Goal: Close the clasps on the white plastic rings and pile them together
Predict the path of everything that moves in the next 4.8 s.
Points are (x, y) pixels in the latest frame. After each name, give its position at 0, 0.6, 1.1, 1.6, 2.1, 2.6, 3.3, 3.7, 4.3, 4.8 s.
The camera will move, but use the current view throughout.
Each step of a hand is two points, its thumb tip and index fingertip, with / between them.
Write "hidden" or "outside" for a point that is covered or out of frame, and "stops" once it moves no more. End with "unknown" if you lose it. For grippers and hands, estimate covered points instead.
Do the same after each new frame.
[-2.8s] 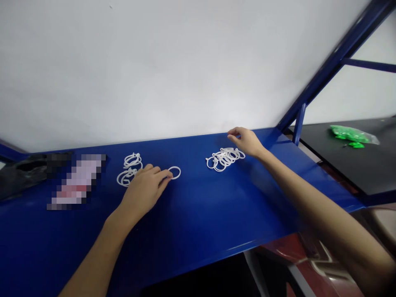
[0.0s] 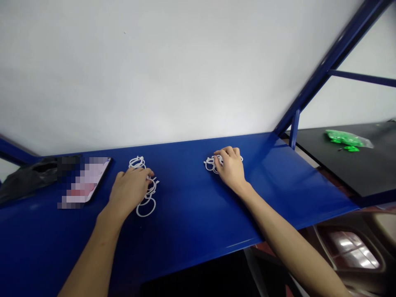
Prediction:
white plastic clasp ring: hidden (171, 179) (184, 180) (190, 176) (193, 180) (197, 177) (185, 184) (188, 188) (223, 156) hidden
white plastic clasp ring: hidden (170, 180) (181, 181) (180, 182) (178, 182) (172, 174) stops
white plastic clasp ring: hidden (167, 193) (172, 200) stops
left hand: (149, 177)/(153, 177) (172, 173)/(170, 172) (187, 188)/(186, 174) (175, 176)/(176, 172) (184, 185)/(182, 177) (188, 180)/(187, 180) (187, 178)/(185, 173) (185, 181)/(189, 178) (167, 175)/(166, 176) (166, 170)/(164, 175)
right hand: (216, 156)/(214, 155) (184, 188)/(183, 177) (190, 182)/(190, 183) (195, 174)/(194, 171) (194, 177)/(191, 177) (198, 170)/(198, 170) (190, 185)/(181, 180) (194, 189)/(181, 187) (224, 152)/(223, 154) (215, 154)/(213, 154)

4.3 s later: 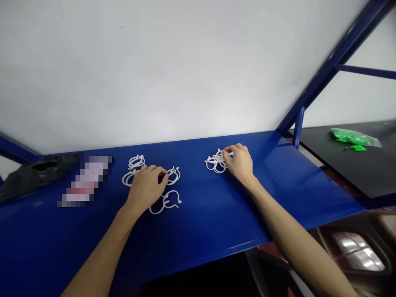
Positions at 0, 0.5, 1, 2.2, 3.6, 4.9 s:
white plastic clasp ring: (173, 174) (172, 172) (185, 176) (192, 179) (224, 154) hidden
white plastic clasp ring: (171, 178) (171, 178) (171, 178) (171, 178) (171, 181) (186, 182)
left hand: (167, 174)/(166, 176) (166, 169)/(164, 174) (178, 175)/(176, 182) (183, 178)/(188, 171) (169, 177)/(169, 177) (183, 181)/(184, 186)
right hand: (225, 151)/(224, 153) (216, 153)/(214, 153) (191, 178)/(192, 177) (196, 174)/(192, 170) (223, 150)/(222, 151) (196, 183)/(189, 189)

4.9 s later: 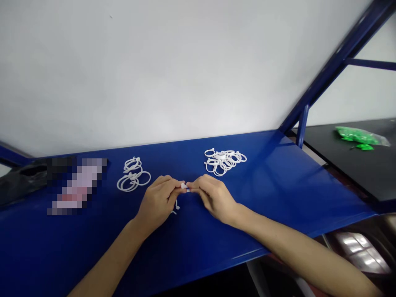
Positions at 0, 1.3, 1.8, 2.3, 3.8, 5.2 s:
white plastic clasp ring: (170, 205) (175, 178) (185, 179) (187, 186) hidden hidden
white plastic clasp ring: (167, 205) (167, 205) (167, 205) (167, 205) (189, 183) hidden
white plastic clasp ring: (144, 177) (144, 177) (144, 177) (144, 177) (144, 177) (162, 180)
left hand: (181, 185)/(183, 190) (172, 177)/(171, 172) (181, 178)/(180, 175) (184, 182)/(187, 183) (185, 181)/(185, 178) (170, 180)/(170, 178)
right hand: (195, 188)/(188, 194) (217, 154)/(216, 154) (191, 182)/(195, 178) (193, 185)/(188, 189) (194, 182)/(190, 179) (215, 155)/(213, 154)

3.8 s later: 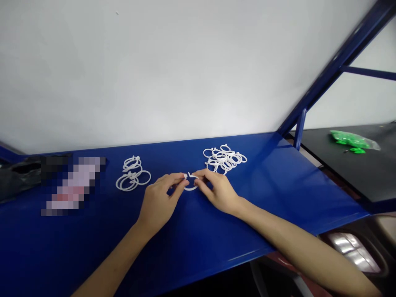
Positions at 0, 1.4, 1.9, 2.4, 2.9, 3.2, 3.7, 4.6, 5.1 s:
white plastic clasp ring: (144, 177) (163, 179) (183, 184) (189, 185) (186, 185) (187, 186) (187, 188) (223, 153) hidden
left hand: (186, 180)/(186, 177) (171, 179)/(170, 178) (180, 181)/(180, 176) (187, 180)/(186, 180) (184, 181)/(183, 185) (183, 183)/(184, 190) (182, 184)/(184, 191) (146, 170)/(144, 168) (146, 168)/(145, 161)
right hand: (196, 182)/(191, 179) (216, 155)/(214, 154) (190, 188)/(192, 185) (192, 183)/(191, 182) (195, 187)/(182, 183) (196, 187)/(182, 186) (195, 188)/(183, 190) (219, 150)/(218, 150) (218, 151)/(216, 151)

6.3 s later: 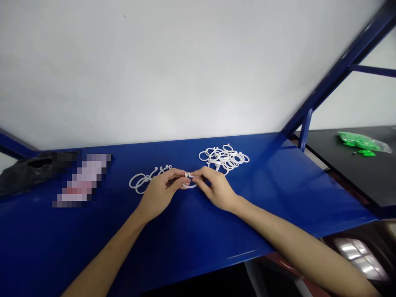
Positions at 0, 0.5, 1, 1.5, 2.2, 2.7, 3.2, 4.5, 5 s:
white plastic clasp ring: (189, 181) (192, 180) (228, 153) hidden hidden hidden hidden hidden hidden
white plastic clasp ring: hidden hidden (167, 175) (161, 168) (189, 180) (197, 177) (190, 178) (224, 154) hidden
white plastic clasp ring: hidden hidden (166, 178) (168, 172) (185, 182) (176, 187) (176, 187) (176, 187) (177, 183)
left hand: (188, 177)/(189, 177) (188, 179)/(192, 177) (163, 172)/(164, 172) (157, 165)/(158, 163) (184, 175)/(184, 170) (176, 176)/(184, 168) (185, 174)/(188, 177) (170, 179)/(176, 171) (172, 177)/(172, 177)
right hand: (194, 179)/(191, 178) (196, 180)/(189, 180) (226, 151)/(223, 151) (226, 150)/(223, 149) (194, 184)/(189, 169) (199, 175)/(194, 174) (194, 191)/(190, 196) (221, 151)/(218, 148) (220, 150)/(219, 152)

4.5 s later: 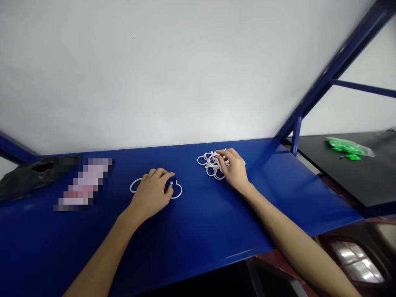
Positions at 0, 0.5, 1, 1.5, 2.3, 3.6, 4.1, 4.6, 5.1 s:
white plastic clasp ring: (175, 191) (176, 186) (188, 180) (194, 190) (195, 183) (229, 156) hidden hidden hidden
white plastic clasp ring: (137, 186) (137, 186) (137, 186) (137, 186) (137, 186) hidden (177, 182) (189, 183) (189, 188)
white plastic clasp ring: (144, 190) (144, 190) (144, 190) (144, 190) (144, 190) (159, 186) (164, 184) (165, 189) (166, 194)
left hand: (170, 183)/(175, 175) (172, 181)/(171, 181) (181, 177)/(180, 179) (192, 190)/(193, 198) (188, 182)/(189, 183) (159, 179)/(164, 178) (171, 177)/(172, 179) (184, 181)/(182, 182) (184, 185)/(185, 192)
right hand: (218, 156)/(215, 153) (217, 155)/(216, 156) (193, 184)/(190, 177) (198, 187)/(192, 189) (197, 178)/(194, 178) (228, 152)/(226, 151) (206, 169)/(203, 166) (195, 186)/(190, 177) (196, 192)/(186, 186)

